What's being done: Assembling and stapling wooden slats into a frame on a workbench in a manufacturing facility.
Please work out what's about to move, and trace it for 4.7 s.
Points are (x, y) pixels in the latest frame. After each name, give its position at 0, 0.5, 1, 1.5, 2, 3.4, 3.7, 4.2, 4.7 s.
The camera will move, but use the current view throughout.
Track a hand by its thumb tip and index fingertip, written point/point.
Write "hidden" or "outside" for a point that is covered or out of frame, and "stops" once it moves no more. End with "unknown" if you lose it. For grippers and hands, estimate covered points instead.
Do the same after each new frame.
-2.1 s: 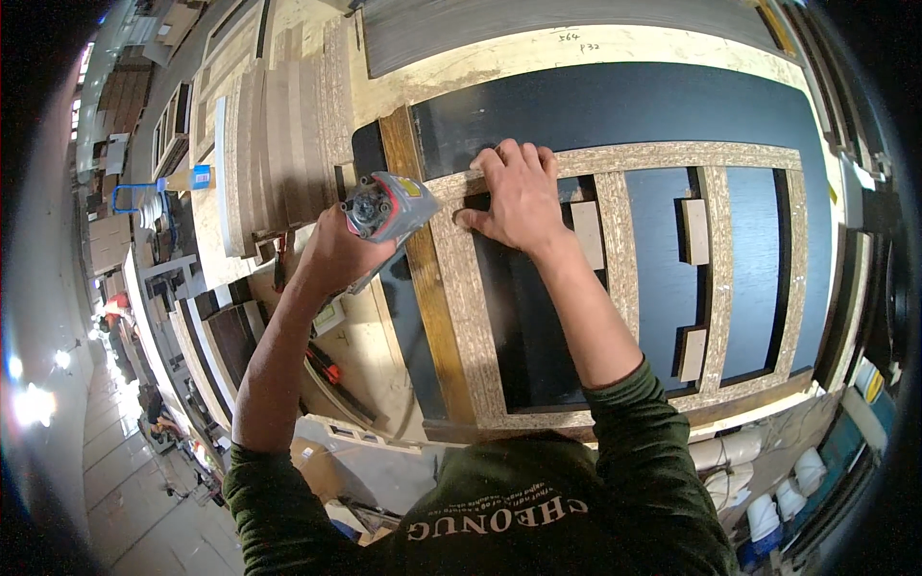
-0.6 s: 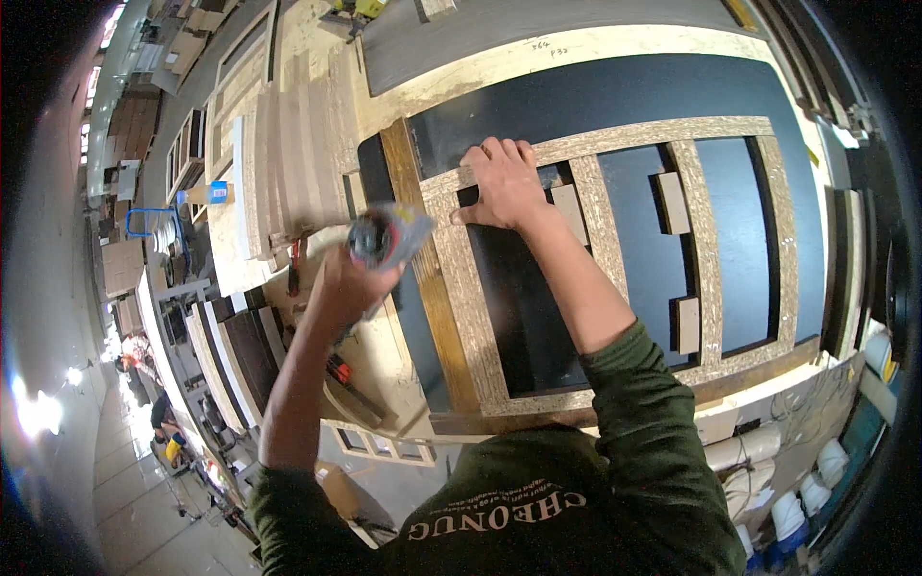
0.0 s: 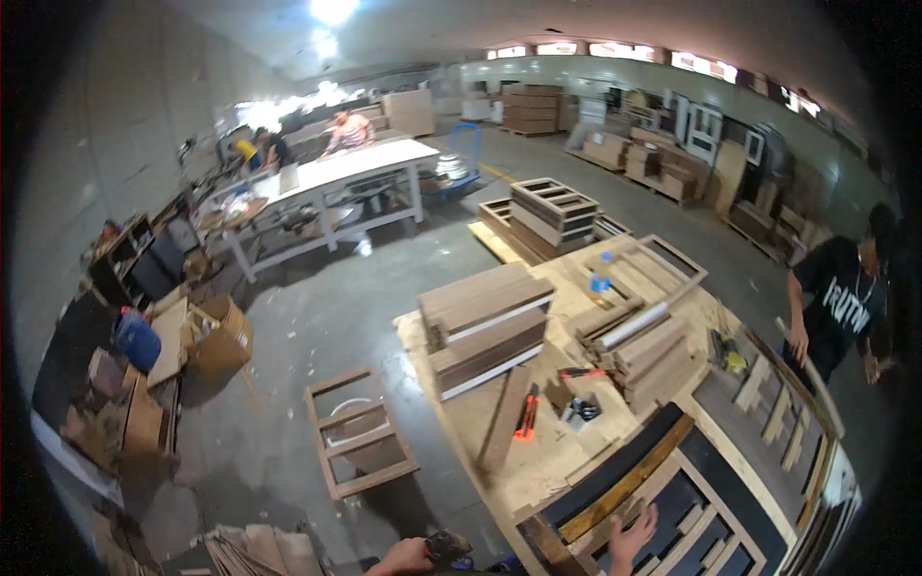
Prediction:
gray and red pneumatic staple gun: (448, 549) (472, 563) outside outside outside (719, 479) (711, 483) stops
left hand: (435, 565)/(431, 556) (465, 575)/(461, 564) outside outside outside (708, 492)/(710, 479) (705, 492)/(704, 482) stops
right hand: (622, 518)/(648, 506) (589, 573)/(613, 560) outside (603, 573)/(612, 560) outside/(576, 565) (706, 518)/(720, 502) stops

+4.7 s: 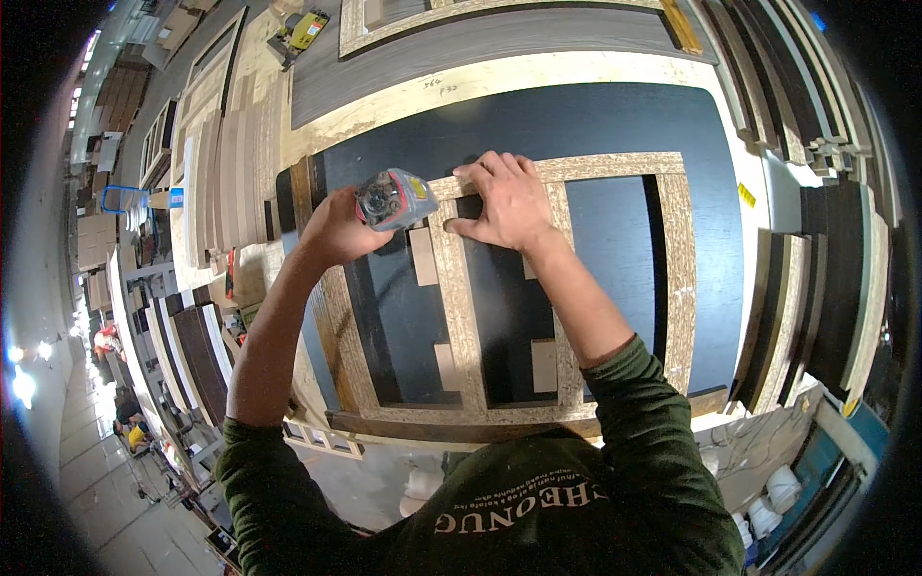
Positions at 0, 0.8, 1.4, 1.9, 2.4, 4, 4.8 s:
gray and red pneumatic staple gun: (392, 202) (380, 213) (471, 171) (467, 169) (488, 166) (596, 137) (504, 225)
left hand: (390, 226)/(387, 211) (392, 250)/(388, 223) (485, 204)/(470, 189) (485, 200)/(478, 183) (512, 196)/(500, 182) (633, 171)/(616, 152) (569, 275)/(562, 246)
right hand: (457, 223)/(464, 171) (493, 197)/(486, 142) (569, 198)/(577, 154) stops

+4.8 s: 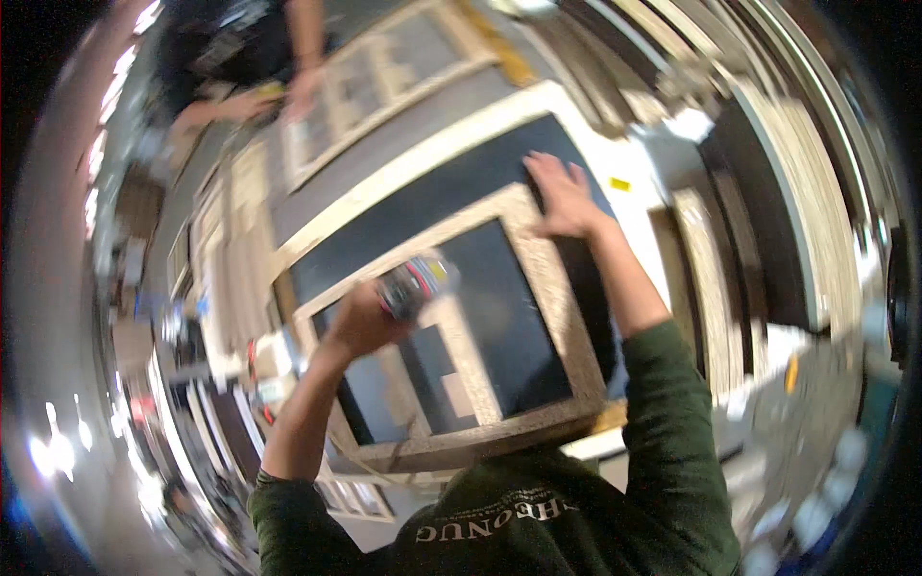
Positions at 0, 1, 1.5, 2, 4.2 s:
gray and red pneumatic staple gun: (412, 287) (295, 436) stops
ladder-shaped wooden slat frame: (439, 341) (441, 321) (440, 312) (320, 339) (299, 558)
left hand: (432, 309)/(428, 291) (361, 408)/(332, 397) (380, 397)/(346, 379) (309, 481)/(269, 478) outside
right hand: (543, 234)/(543, 161) (606, 331)/(643, 293) (601, 320)/(624, 307) (547, 276)/(587, 227) (302, 509)/(307, 506)

